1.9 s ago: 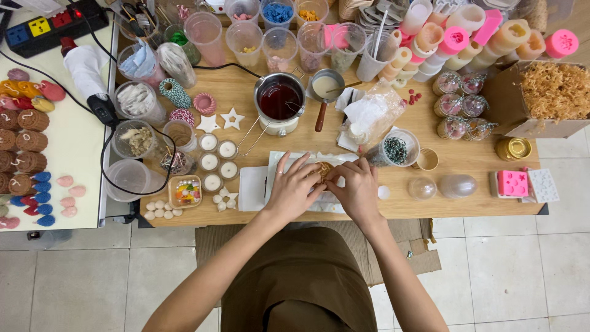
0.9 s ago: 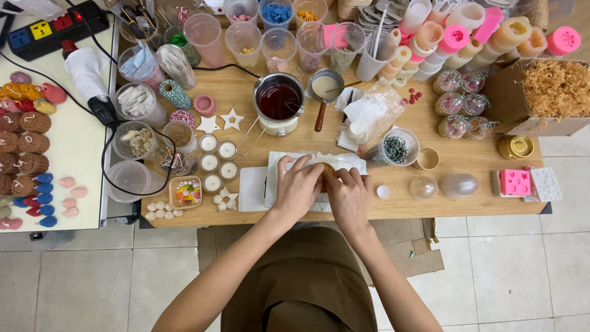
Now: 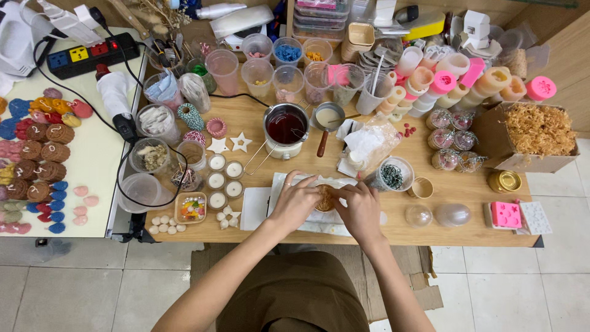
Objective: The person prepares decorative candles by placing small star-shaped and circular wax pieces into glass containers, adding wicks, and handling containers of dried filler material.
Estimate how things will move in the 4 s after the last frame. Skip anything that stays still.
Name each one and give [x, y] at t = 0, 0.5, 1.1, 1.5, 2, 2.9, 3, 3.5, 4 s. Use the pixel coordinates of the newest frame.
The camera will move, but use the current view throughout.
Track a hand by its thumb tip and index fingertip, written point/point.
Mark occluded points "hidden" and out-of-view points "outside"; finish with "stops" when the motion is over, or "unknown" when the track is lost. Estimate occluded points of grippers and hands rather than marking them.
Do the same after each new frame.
small white paper liner: [383, 218] [383, 218] [383, 218] [383, 218] [383, 218] [377, 219] [378, 218] [298, 230] [384, 221]
left hand: [315, 201]/[318, 199] [316, 203]/[319, 190] [319, 202]/[326, 197] [311, 202]/[315, 199] [326, 227]/[322, 204] [326, 222]/[320, 174] [320, 225]/[309, 177] [274, 236]/[288, 226] [286, 242]/[298, 235]
right hand: [334, 200]/[332, 191] [335, 201]/[333, 190] [330, 206]/[335, 202] [338, 203]/[339, 195] [327, 213]/[331, 193] [381, 216]/[386, 216] [381, 215]/[386, 214] [313, 229]/[312, 219] [387, 221]/[391, 222]

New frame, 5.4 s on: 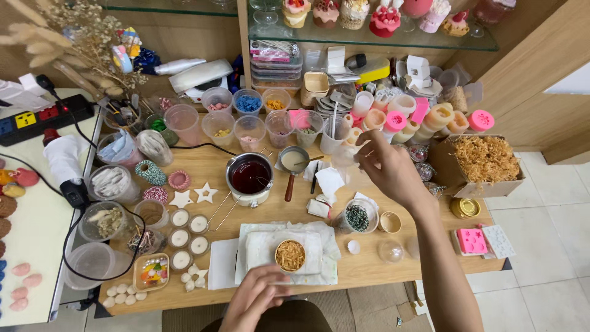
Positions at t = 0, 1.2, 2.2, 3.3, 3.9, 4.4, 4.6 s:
clear plastic bag of paper liners: [348, 160] [331, 260] [268, 274] [304, 291] [311, 290] [326, 289] [329, 292]
small white paper liner: hidden hidden [428, 255] [400, 268] [337, 313] [310, 305] hidden
left hand: [267, 287]/[275, 270] [260, 274]/[278, 253] [217, 276]/[238, 256] [257, 294]/[268, 274] [263, 297]/[272, 274] [274, 302]/[280, 278] [274, 302]/[285, 280]
right hand: [361, 160]/[363, 147] [344, 294]/[333, 276] [431, 259]/[435, 249] [396, 269]/[395, 263] [346, 309]/[345, 297] [317, 310]/[321, 298] [302, 321]/[299, 308]

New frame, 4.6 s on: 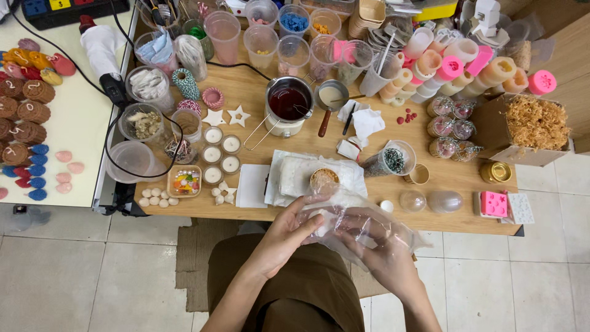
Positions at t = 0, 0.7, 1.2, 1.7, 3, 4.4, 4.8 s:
clear plastic bag of paper liners: [355, 226] [360, 233] [361, 232] [364, 247] [387, 133] stops
stack of white paper liners: hidden hidden hidden hidden hidden [393, 214] [353, 234]
left hand: [320, 217]/[328, 201] [324, 213]/[340, 204] [327, 213]/[343, 205] [324, 214]/[344, 207] [292, 222]/[304, 212] [321, 237]/[325, 220] [354, 249]/[357, 221]
right hand: [343, 239]/[341, 227] [351, 244]/[347, 230] [348, 247]/[348, 236] [443, 253]/[442, 240] [430, 159]/[429, 154] [397, 212]/[395, 211] [363, 231]/[365, 215]

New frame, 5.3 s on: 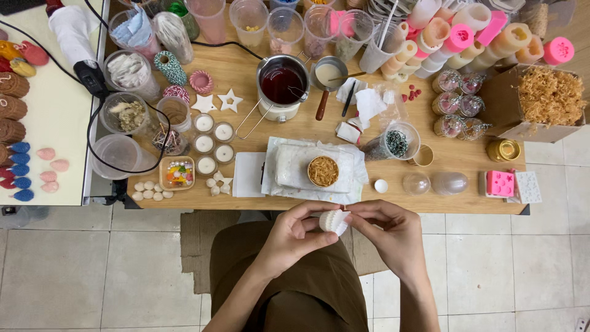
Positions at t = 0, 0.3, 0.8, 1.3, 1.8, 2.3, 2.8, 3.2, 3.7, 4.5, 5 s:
stack of white paper liners: [333, 221] [320, 211] [294, 169] [293, 163] hidden hidden hidden hidden hidden [309, 163] [309, 163]
small white paper liner: hidden [351, 206] [352, 189] [348, 182] [237, 187] [51, 223] [4, 234] [2, 228] [11, 222] [19, 175] [167, 142]
small green wax piece: hidden hidden hidden hidden hidden hidden hidden hidden hidden outside [167, 139]
left hand: [331, 237]/[336, 208] [310, 212]/[323, 196] [294, 168]/[292, 158] [295, 168]/[290, 150] [207, 201]/[221, 181] outside/[16, 225] outside outside outside outside/[17, 167] [147, 143]/[164, 127]
right hand: [352, 219]/[351, 205] [361, 206]/[359, 197] [363, 187]/[366, 184] [361, 183]/[359, 180] [248, 176]/[248, 161] outside outside outside outside outside [118, 146]/[108, 111]

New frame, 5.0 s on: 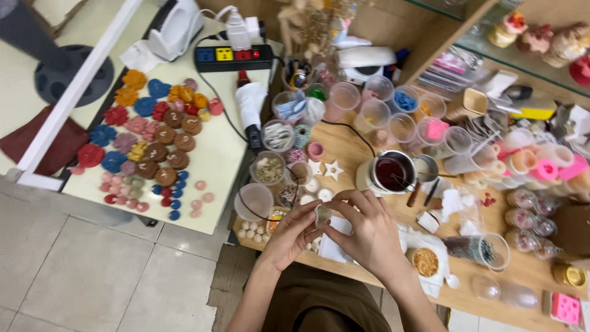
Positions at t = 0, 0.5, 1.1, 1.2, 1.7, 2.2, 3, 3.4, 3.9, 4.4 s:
stack of white paper liners: [401, 250] [401, 250] [401, 250] [401, 250] [404, 257] [398, 254] [412, 264] [409, 261] [413, 264] [439, 278]
small white paper liner: [323, 217] [443, 275] [457, 274] [454, 273] [457, 270] [466, 267] [457, 257] stops
small green wax piece: [324, 215] [443, 275] [457, 274] [454, 273] [457, 270] [466, 267] [457, 257] stops
left hand: [310, 215]/[319, 203] [435, 265]/[437, 259] [437, 278]/[433, 265] [435, 277]/[429, 263] [424, 273]/[426, 247] [421, 269]/[423, 245] [430, 279]/[442, 255] [427, 273]/[436, 249] [442, 272]/[445, 250] [471, 285]/[473, 263]
right hand: [324, 229]/[329, 204] [458, 284]/[466, 259] [465, 285]/[467, 266] [464, 284]/[464, 264] [467, 283]/[469, 261] [487, 282]/[495, 258] [443, 276]/[446, 270] [438, 274]/[440, 262] [445, 272]/[447, 264] [473, 291]/[468, 280]

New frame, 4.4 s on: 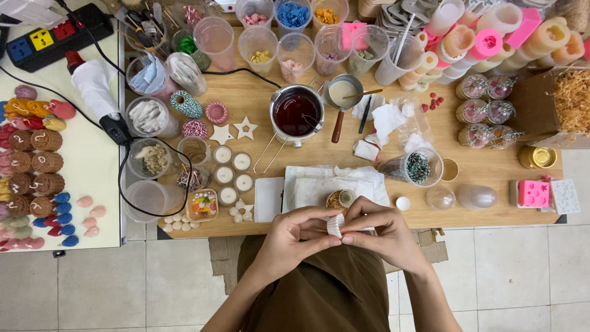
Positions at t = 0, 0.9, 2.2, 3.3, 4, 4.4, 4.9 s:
stack of white paper liners: [336, 225] [328, 216] [310, 195] hidden hidden hidden hidden
small white paper liner: hidden hidden [358, 190] [26, 303] [5, 331] outside outside
left hand: [333, 240]/[338, 211] [331, 232]/[335, 203] [317, 205]/[310, 187] [43, 302]/[56, 275] outside/[7, 323] outside outside
right hand: [345, 241]/[340, 230] [338, 226]/[335, 214] [374, 190]/[377, 174] [23, 330]/outside outside outside outside

